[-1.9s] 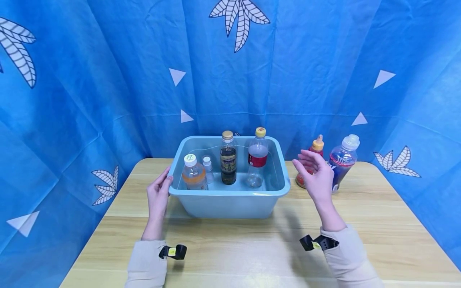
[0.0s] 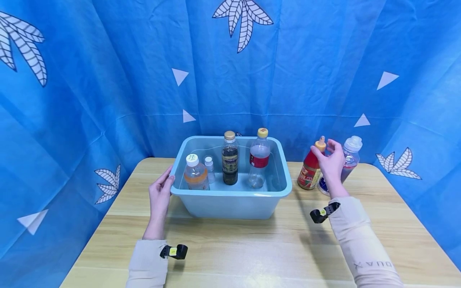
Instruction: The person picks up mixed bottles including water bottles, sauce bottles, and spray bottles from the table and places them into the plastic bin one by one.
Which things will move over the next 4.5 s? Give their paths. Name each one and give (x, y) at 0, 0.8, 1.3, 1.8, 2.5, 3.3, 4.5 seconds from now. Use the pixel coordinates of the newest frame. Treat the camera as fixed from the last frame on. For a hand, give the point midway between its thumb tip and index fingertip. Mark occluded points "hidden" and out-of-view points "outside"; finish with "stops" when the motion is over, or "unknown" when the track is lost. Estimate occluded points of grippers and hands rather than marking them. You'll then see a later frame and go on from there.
red sauce bottle with orange nozzle cap: (311, 166) (312, 167) (311, 167) (310, 167) (309, 163) (309, 154) (290, 142)
right hand: (320, 142) (318, 143) (317, 143) (316, 142) (315, 138) (314, 126) (297, 113)

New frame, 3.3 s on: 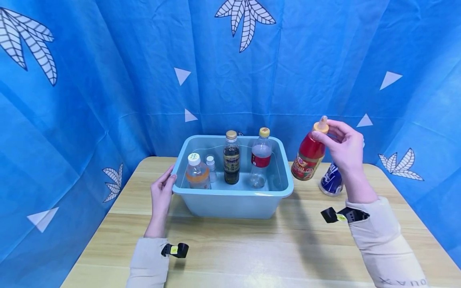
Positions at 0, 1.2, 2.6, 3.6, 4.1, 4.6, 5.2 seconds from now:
red sauce bottle with orange nozzle cap: (310, 152) (293, 140) (249, 154) (236, 166) (232, 171) (229, 173) (229, 176)
right hand: (316, 126) (299, 113) (251, 129) (235, 144) (229, 150) (225, 154) (224, 156)

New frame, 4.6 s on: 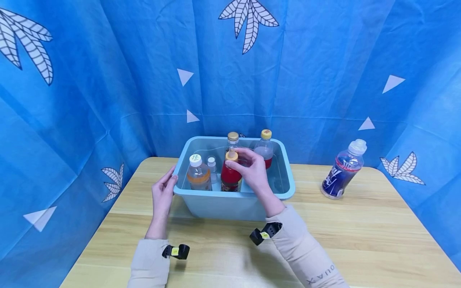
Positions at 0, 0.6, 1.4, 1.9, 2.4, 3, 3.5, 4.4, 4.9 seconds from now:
right hand: (227, 155) (226, 158) (226, 162) (225, 164) (225, 164) (224, 165) (227, 165) (253, 165) (272, 164)

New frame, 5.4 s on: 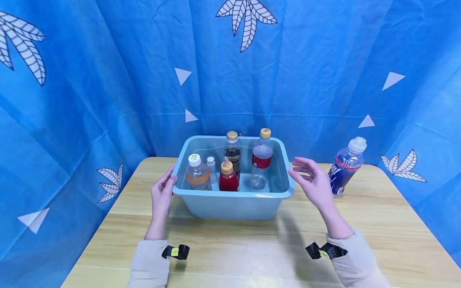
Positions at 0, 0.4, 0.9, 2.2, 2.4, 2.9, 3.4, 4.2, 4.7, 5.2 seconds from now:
sports drink bottle with blue label: (345, 167) (345, 167) (345, 167) (345, 167) (345, 167) (345, 167) (344, 168) (342, 168) (340, 166) (337, 160)
right hand: (291, 165) (308, 165) (335, 159) (360, 143) (360, 142) (358, 143) (356, 143) (354, 144) (353, 141) (349, 135)

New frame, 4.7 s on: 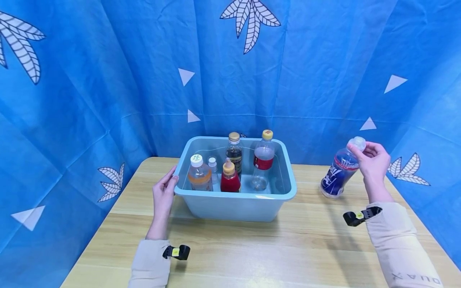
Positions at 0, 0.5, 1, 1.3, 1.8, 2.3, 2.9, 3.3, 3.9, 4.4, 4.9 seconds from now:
sports drink bottle with blue label: (343, 168) (340, 162) (337, 156) (335, 151) (330, 143) (323, 136) (308, 134) (294, 137) (278, 148) (270, 158) (267, 165)
right hand: (355, 144) (351, 138) (349, 131) (348, 124) (345, 116) (339, 108) (324, 105) (309, 108) (290, 118) (279, 129) (273, 139)

